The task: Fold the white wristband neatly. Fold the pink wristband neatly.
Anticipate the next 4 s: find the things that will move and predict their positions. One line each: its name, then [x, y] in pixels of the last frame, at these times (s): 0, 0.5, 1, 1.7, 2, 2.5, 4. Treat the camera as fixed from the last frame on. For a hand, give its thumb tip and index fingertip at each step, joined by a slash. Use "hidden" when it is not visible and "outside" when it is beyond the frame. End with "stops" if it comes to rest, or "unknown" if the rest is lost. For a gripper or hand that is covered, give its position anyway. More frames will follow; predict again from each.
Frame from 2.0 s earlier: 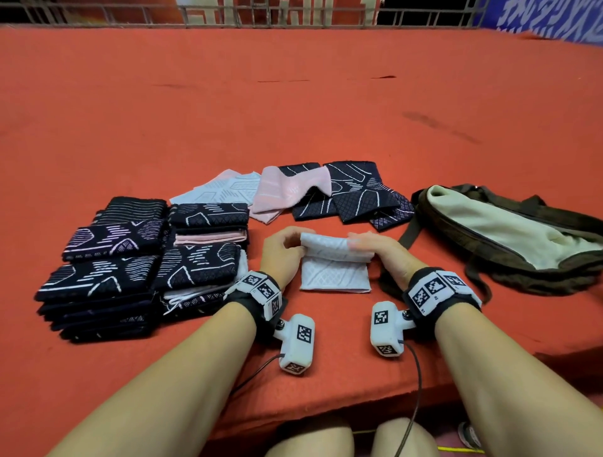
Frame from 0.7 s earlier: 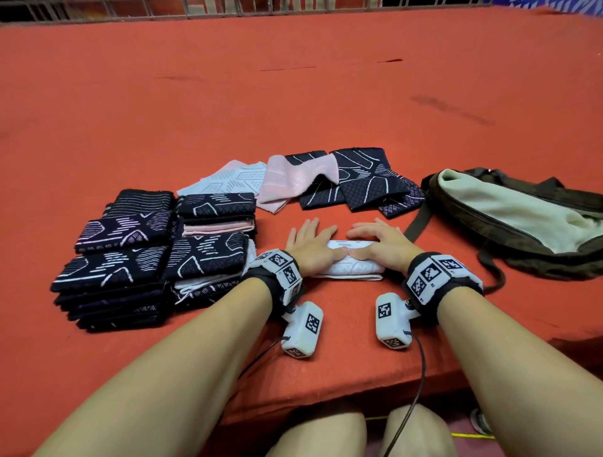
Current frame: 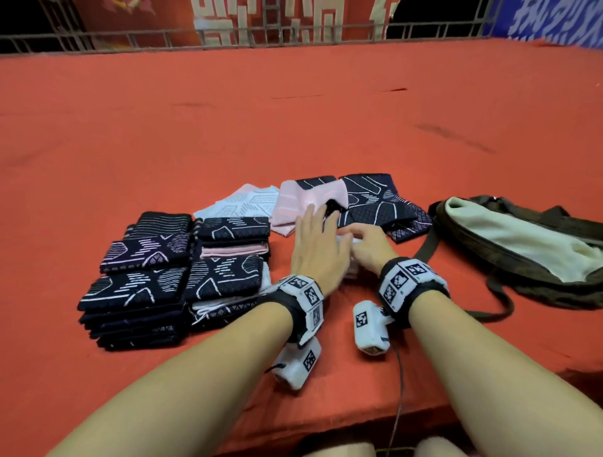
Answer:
white wristband: [351, 257] [299, 238] [295, 239] [297, 248] [303, 254] stops
pink wristband: [309, 197] [309, 197] [305, 200] [311, 206] [366, 209] [357, 290] [359, 297]
left hand: [343, 232]/[334, 209] [326, 238]/[309, 229] [325, 237]/[308, 228] [320, 231]/[306, 226] [298, 212]/[311, 224] [335, 271]/[338, 252] [331, 269]/[336, 266]
right hand: [339, 245]/[333, 238] [328, 236]/[321, 225] [330, 220]/[314, 213] [332, 198]/[337, 191] [386, 177]/[391, 180] [363, 261]/[374, 263] [385, 272]/[370, 267]

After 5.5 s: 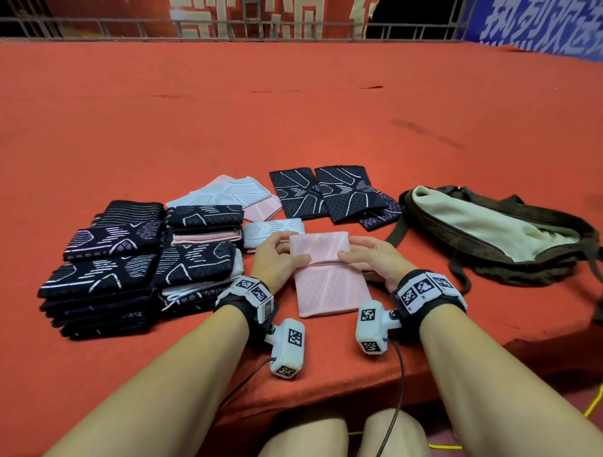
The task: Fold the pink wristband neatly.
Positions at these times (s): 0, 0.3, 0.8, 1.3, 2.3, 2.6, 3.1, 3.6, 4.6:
pink wristband: [327, 273] [327, 270] [329, 267] [330, 275] [327, 273] [328, 269] [330, 271] [328, 272] [301, 206]
left hand: [308, 261]/[299, 239] [302, 253]/[300, 240] [304, 258]/[301, 248] [297, 227]/[303, 247] [302, 252]/[302, 245] [308, 260]/[306, 238] [306, 243]/[308, 245] [308, 245]/[309, 242] [280, 193]/[293, 185]
right hand: [335, 257]/[345, 241] [342, 261]/[339, 246] [345, 259]/[339, 246] [345, 229]/[340, 249] [342, 260]/[336, 251] [342, 255]/[339, 247] [351, 261]/[338, 252] [337, 264]/[337, 245] [320, 209]/[320, 201]

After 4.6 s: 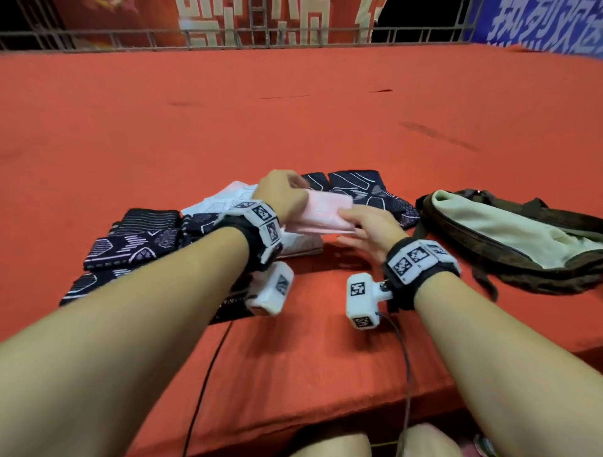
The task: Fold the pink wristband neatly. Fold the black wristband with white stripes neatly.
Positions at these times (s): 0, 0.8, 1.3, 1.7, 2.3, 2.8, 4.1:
pink wristband: [320, 212] [311, 235] [310, 233] [314, 227] [285, 235] [290, 234] [290, 234]
black wristband with white stripes: [360, 187] [360, 187] [360, 187] [360, 187] [360, 187] [360, 187] [336, 267]
left hand: [299, 199]/[311, 192] [302, 253]/[302, 232] [300, 244]/[300, 220] [318, 232]/[307, 214] [341, 223]/[329, 219] [351, 216]/[358, 219] [326, 255]/[308, 233]
right hand: [338, 215]/[338, 207] [313, 230]/[320, 232] [314, 229]/[313, 232] [317, 237]/[318, 237] [332, 233]/[324, 234] [360, 226]/[365, 207] [350, 251]/[345, 241]

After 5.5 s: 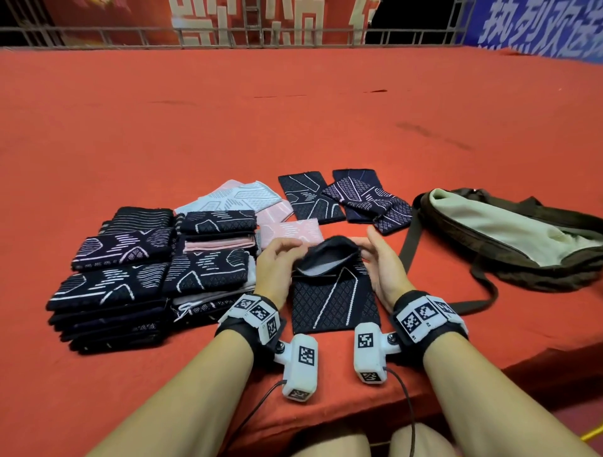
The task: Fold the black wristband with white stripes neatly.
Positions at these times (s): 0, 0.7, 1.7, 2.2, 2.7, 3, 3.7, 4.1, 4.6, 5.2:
black wristband with white stripes: [332, 285] [335, 284] [334, 274] [330, 273] [341, 269] [342, 269] [328, 268] [332, 251] [296, 216] [289, 224]
left hand: [305, 248]/[303, 245] [309, 250]/[306, 248] [308, 247]/[302, 244] [305, 252]/[303, 244] [294, 246]/[306, 245] [297, 230]/[313, 244] [308, 250]/[299, 235] [298, 243]/[290, 238] [300, 246]/[294, 268] [322, 239]/[311, 208]
right hand: [359, 232]/[343, 243] [358, 232]/[348, 244] [343, 253]/[346, 240] [338, 263]/[338, 245] [351, 260]/[348, 246] [360, 265]/[356, 254] [339, 256]/[342, 243] [351, 247]/[353, 238] [319, 211]/[323, 204] [322, 228]/[328, 218]

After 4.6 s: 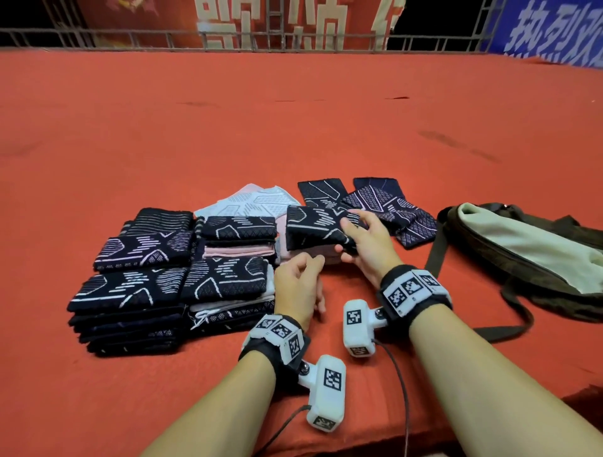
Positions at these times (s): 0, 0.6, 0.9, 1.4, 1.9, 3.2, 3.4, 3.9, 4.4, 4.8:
black wristband with white stripes: [320, 227] [315, 231] [320, 233] [318, 235] [313, 239] [320, 249] stops
black wristband with pink-purple pattern: [392, 212] [392, 212] [392, 212] [389, 205] [359, 220] [344, 283] [343, 284] [343, 283] [344, 296] [344, 299]
left hand: [321, 257]/[315, 280] [343, 250]/[333, 217] [349, 249]/[328, 217] [350, 254]/[331, 225] [354, 235]/[336, 221] [324, 263]/[331, 250] [324, 265]/[333, 257] [323, 255]/[330, 251] [309, 235]/[336, 255] [325, 268]/[329, 254]
right hand: [342, 221]/[346, 214] [343, 238]/[350, 228] [347, 232]/[347, 222] [372, 219]/[362, 211] [374, 218]/[378, 220] [370, 266]/[366, 254] [368, 269]/[364, 259] [367, 273]/[369, 266] [372, 270]/[362, 264] [356, 256]/[355, 262]

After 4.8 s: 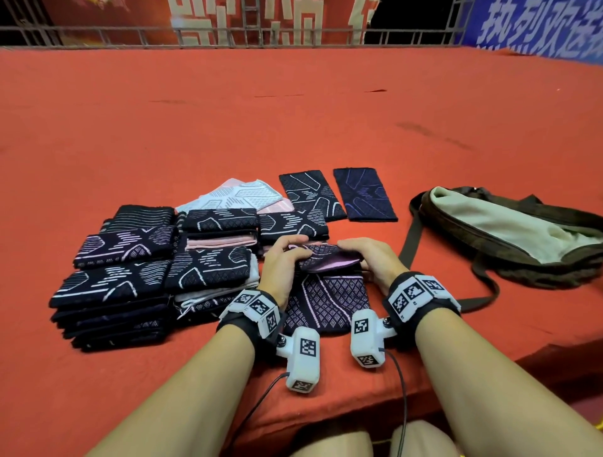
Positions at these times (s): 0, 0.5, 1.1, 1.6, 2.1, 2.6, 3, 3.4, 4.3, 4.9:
black wristband with pink-purple pattern: [327, 285] [326, 284] [325, 283] [326, 280] [328, 280] [325, 278] [338, 271] [341, 265] [335, 266] [335, 263]
left hand: [307, 255]/[309, 241] [310, 236]/[311, 238] [312, 244]/[309, 237] [317, 252]/[314, 241] [319, 255]/[313, 243] [307, 247]/[311, 238] [314, 265]/[314, 241] [316, 260]/[317, 240] [315, 262]/[312, 240] [303, 247]/[314, 240]
right hand: [335, 242]/[335, 247] [330, 241]/[341, 258] [331, 260]/[334, 253] [342, 253]/[335, 245] [347, 235]/[340, 248] [335, 255]/[341, 255] [351, 254]/[347, 240] [357, 259]/[349, 242] [344, 236]/[342, 243] [353, 229]/[341, 242]

